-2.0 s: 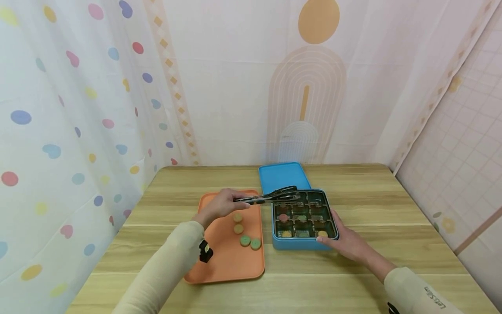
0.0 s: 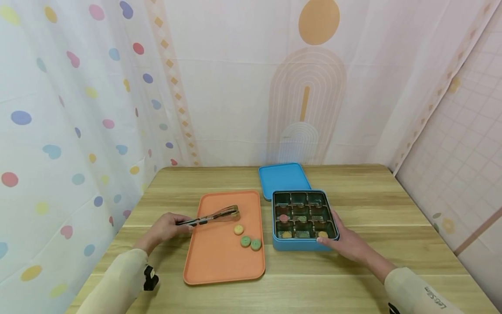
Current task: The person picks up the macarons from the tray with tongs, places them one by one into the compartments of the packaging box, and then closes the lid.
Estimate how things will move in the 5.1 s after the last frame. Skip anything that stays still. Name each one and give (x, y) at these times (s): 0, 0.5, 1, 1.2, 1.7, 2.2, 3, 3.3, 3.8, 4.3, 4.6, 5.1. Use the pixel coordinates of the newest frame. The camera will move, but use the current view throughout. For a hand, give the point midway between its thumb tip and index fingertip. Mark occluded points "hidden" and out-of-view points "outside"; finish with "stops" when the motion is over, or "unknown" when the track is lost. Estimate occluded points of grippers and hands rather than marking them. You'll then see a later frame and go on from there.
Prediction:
metal tongs: (208, 218) (208, 216) (213, 209) (220, 205) (250, 194) (279, 196) (282, 198) (265, 196) (228, 208) (210, 224) (209, 229) (209, 230)
yellow macaron: (236, 216) (237, 214) (241, 206) (247, 202) (279, 193) (310, 198) (318, 220) stops
left hand: (185, 224) (184, 223) (189, 216) (194, 213) (222, 202) (252, 202) (255, 204) (239, 201) (203, 215) (184, 229) (183, 234) (183, 236)

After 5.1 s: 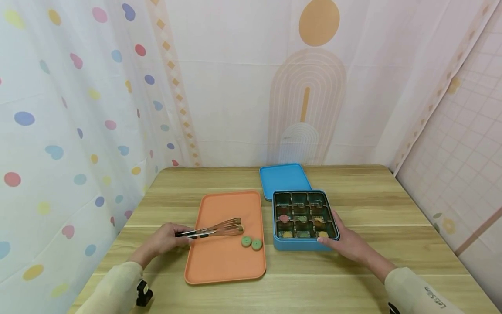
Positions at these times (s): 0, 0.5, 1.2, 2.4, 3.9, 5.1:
metal tongs: (209, 230) (208, 227) (216, 213) (259, 194) (222, 223) (213, 237)
yellow macaron: (239, 229) (236, 224) (244, 208) (284, 205) stops
left hand: (184, 235) (183, 234) (190, 220) (233, 201) (196, 227) (187, 242)

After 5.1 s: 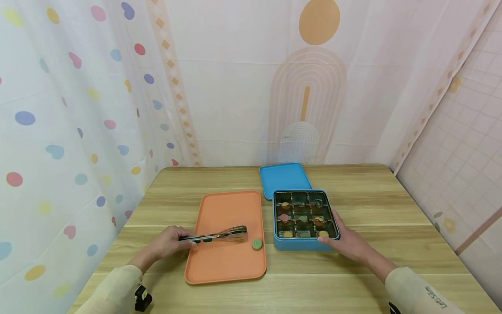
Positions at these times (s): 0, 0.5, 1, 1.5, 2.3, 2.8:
metal tongs: (213, 236) (213, 230) (228, 210) (250, 194) (272, 190) (280, 194)
green macaron: (243, 236) (242, 227) (255, 206) (276, 191) (298, 187) (301, 203)
left hand: (187, 242) (187, 236) (201, 217) (223, 201) (246, 197) (253, 200)

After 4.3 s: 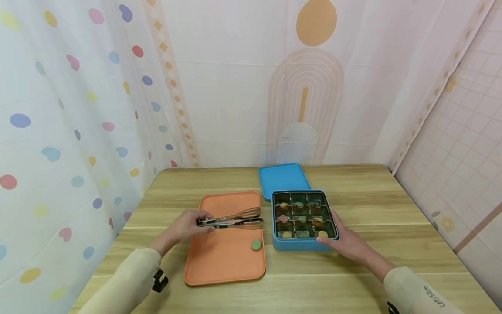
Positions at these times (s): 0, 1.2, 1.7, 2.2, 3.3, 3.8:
metal tongs: (229, 222) (224, 241) (223, 240) (225, 228) (262, 195) (287, 191)
green macaron: (256, 244) (256, 244) (253, 240) (254, 225) (288, 190) (312, 189)
left hand: (204, 225) (198, 245) (197, 244) (198, 233) (237, 203) (259, 199)

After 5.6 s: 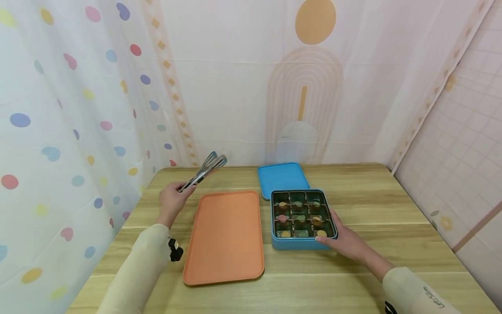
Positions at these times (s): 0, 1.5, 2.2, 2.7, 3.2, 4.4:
metal tongs: (202, 174) (151, 202) (155, 207) (155, 208) (157, 209) (153, 217)
left hand: (183, 187) (134, 216) (138, 219) (139, 220) (141, 221) (196, 175)
right hand: (311, 220) (310, 219) (311, 220) (310, 220) (310, 220) (314, 192)

